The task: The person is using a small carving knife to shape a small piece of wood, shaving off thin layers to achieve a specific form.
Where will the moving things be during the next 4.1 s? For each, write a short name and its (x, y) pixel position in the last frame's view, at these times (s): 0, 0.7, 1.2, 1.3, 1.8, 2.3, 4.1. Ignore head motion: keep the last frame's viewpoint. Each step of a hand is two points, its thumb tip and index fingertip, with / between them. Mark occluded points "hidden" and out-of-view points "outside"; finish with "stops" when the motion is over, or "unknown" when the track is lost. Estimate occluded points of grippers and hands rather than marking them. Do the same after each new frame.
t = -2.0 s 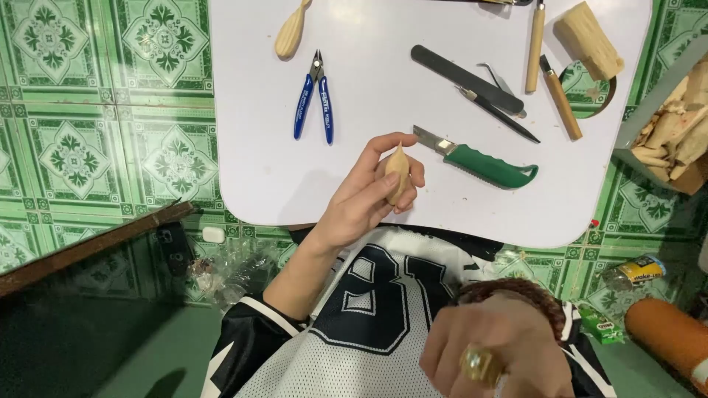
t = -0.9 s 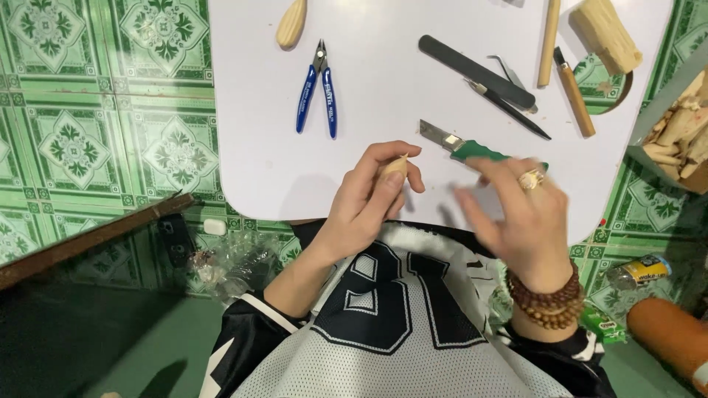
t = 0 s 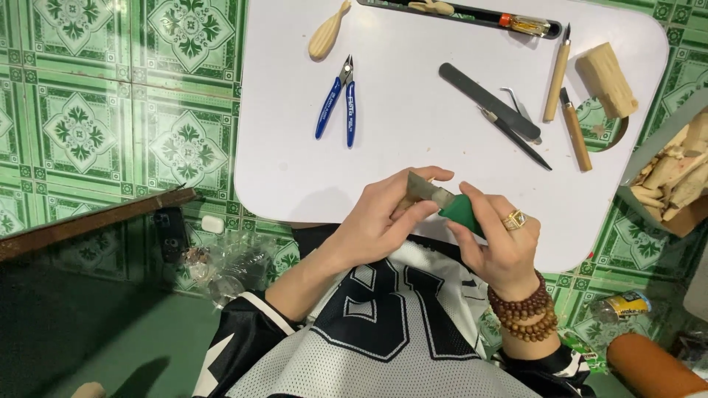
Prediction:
green-handled utility knife: (459, 209) (473, 209) (461, 209) (458, 198) (596, 218) (598, 233) (670, 213)
small pointed wood piece: (407, 199) (410, 186) (411, 187) (408, 177) (320, 171) (260, 185) (317, 142)
white lap table: (442, 119) (442, 119) (442, 119) (442, 119) (442, 119) (420, 185) (449, 142)
left hand: (433, 205)/(449, 179) (423, 183)/(436, 166) (434, 194)/(439, 176) (436, 176)/(431, 177) (338, 165)/(336, 176) (268, 185)/(256, 173) (330, 141)/(331, 134)
right hand: (446, 217)/(463, 184) (461, 218)/(475, 186) (453, 212)/(467, 181) (452, 199)/(471, 171) (574, 215)/(600, 201) (579, 232)/(595, 238) (639, 195)/(654, 193)

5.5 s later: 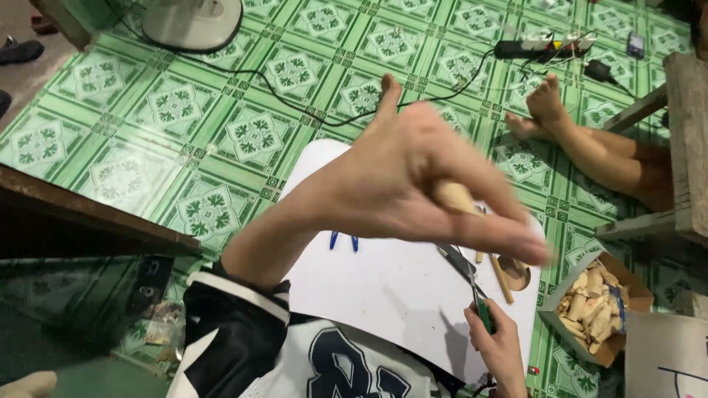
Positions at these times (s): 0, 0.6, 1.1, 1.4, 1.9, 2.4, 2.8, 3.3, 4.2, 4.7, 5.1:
green-handled utility knife: (481, 308) (461, 302) (473, 266) (481, 243) (439, 228) stops
small pointed wood piece: (455, 199) (455, 288) (455, 353) (417, 205) (411, 211) (417, 214) (422, 216) stops
left hand: (517, 253)/(512, 251) (490, 391)/(434, 369) (513, 362)/(530, 361) (439, 208)/(432, 212) (432, 214)/(423, 218) (419, 208)/(426, 215) (426, 218)/(428, 215) (425, 221)/(429, 219) stops
right hand: (467, 315)/(468, 316) (456, 307)/(454, 297) (454, 291)/(454, 282) (465, 250)/(466, 237) (429, 232)/(428, 237) (428, 229)/(427, 241) (429, 227)/(433, 248) stops

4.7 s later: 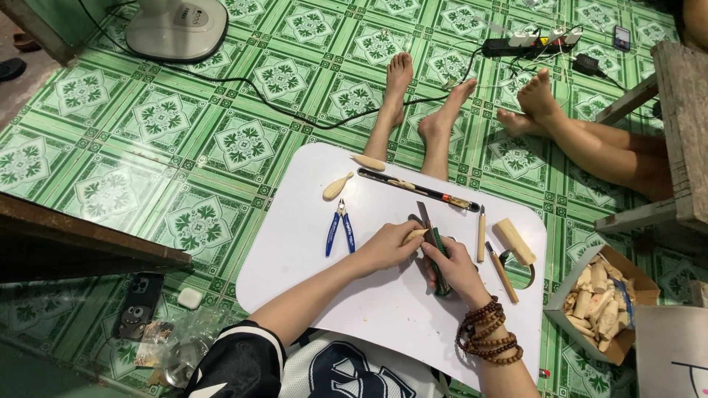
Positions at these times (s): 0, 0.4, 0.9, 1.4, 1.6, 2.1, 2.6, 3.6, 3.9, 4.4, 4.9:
green-handled utility knife: (435, 241) (435, 240) (441, 235) (430, 235) (431, 237) (451, 229) (438, 236) (427, 240) (429, 236) (441, 232) (427, 243)
small pointed wood piece: (414, 235) (414, 231) (412, 222) (412, 219) (410, 221) (403, 214) (408, 224) stops
left hand: (418, 240)/(421, 236) (420, 237)/(421, 236) (423, 227)/(425, 216) (424, 226)/(426, 209) (424, 230)/(425, 212) (404, 208)/(418, 211) (423, 232)/(422, 222) (419, 228)/(413, 227) (421, 225)/(413, 229) (409, 217)/(415, 224) (423, 228)/(412, 230)
right hand: (425, 243)/(428, 262) (422, 242)/(427, 262) (434, 239)/(436, 228) (421, 241)/(431, 228) (423, 242)/(431, 228) (440, 233)/(454, 220) (430, 241)/(437, 225) (420, 243)/(425, 232) (419, 240)/(430, 229) (430, 235)/(438, 225) (418, 248)/(426, 233)

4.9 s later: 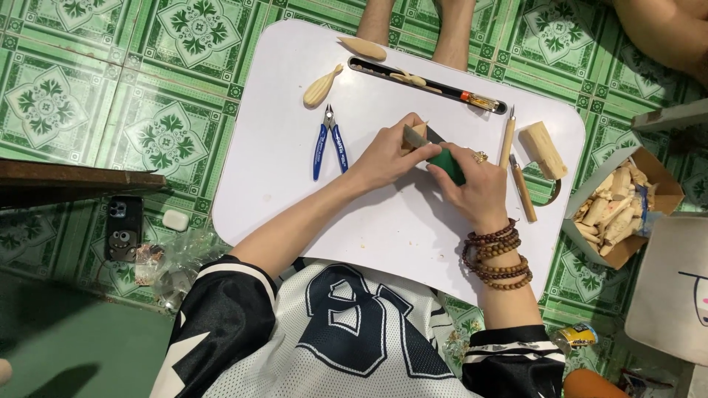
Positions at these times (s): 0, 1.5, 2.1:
green-handled utility knife: (440, 159) (444, 161) (452, 150)
left hand: (439, 146)/(423, 144) (440, 150)/(438, 135) (449, 141)/(433, 141)

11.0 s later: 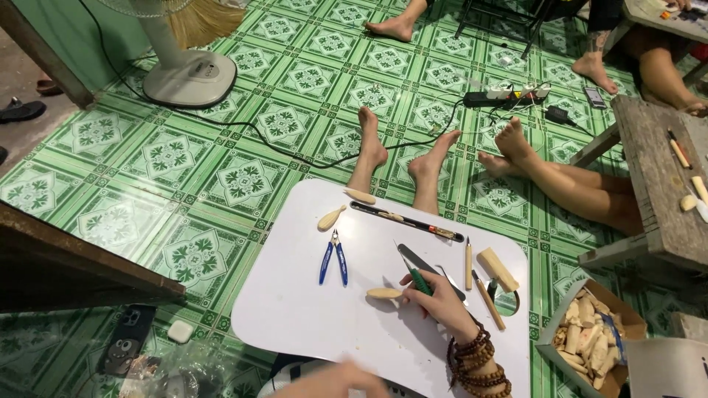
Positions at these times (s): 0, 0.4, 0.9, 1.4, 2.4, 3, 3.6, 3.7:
green-handled utility knife: (417, 279) (440, 271) (493, 267) (491, 269) (476, 265) (473, 273) (515, 269) (497, 277)
small pointed wood piece: (384, 293) (408, 292) (437, 232) (432, 240) (427, 246) (437, 241) (430, 233) (437, 232)
right hand: (405, 294)/(400, 286) (422, 289)/(420, 283) (472, 287)/(465, 240) (468, 282)/(486, 248) (461, 258)/(489, 230) (449, 273)/(475, 244) (489, 262)/(521, 241) (479, 275)/(500, 245)

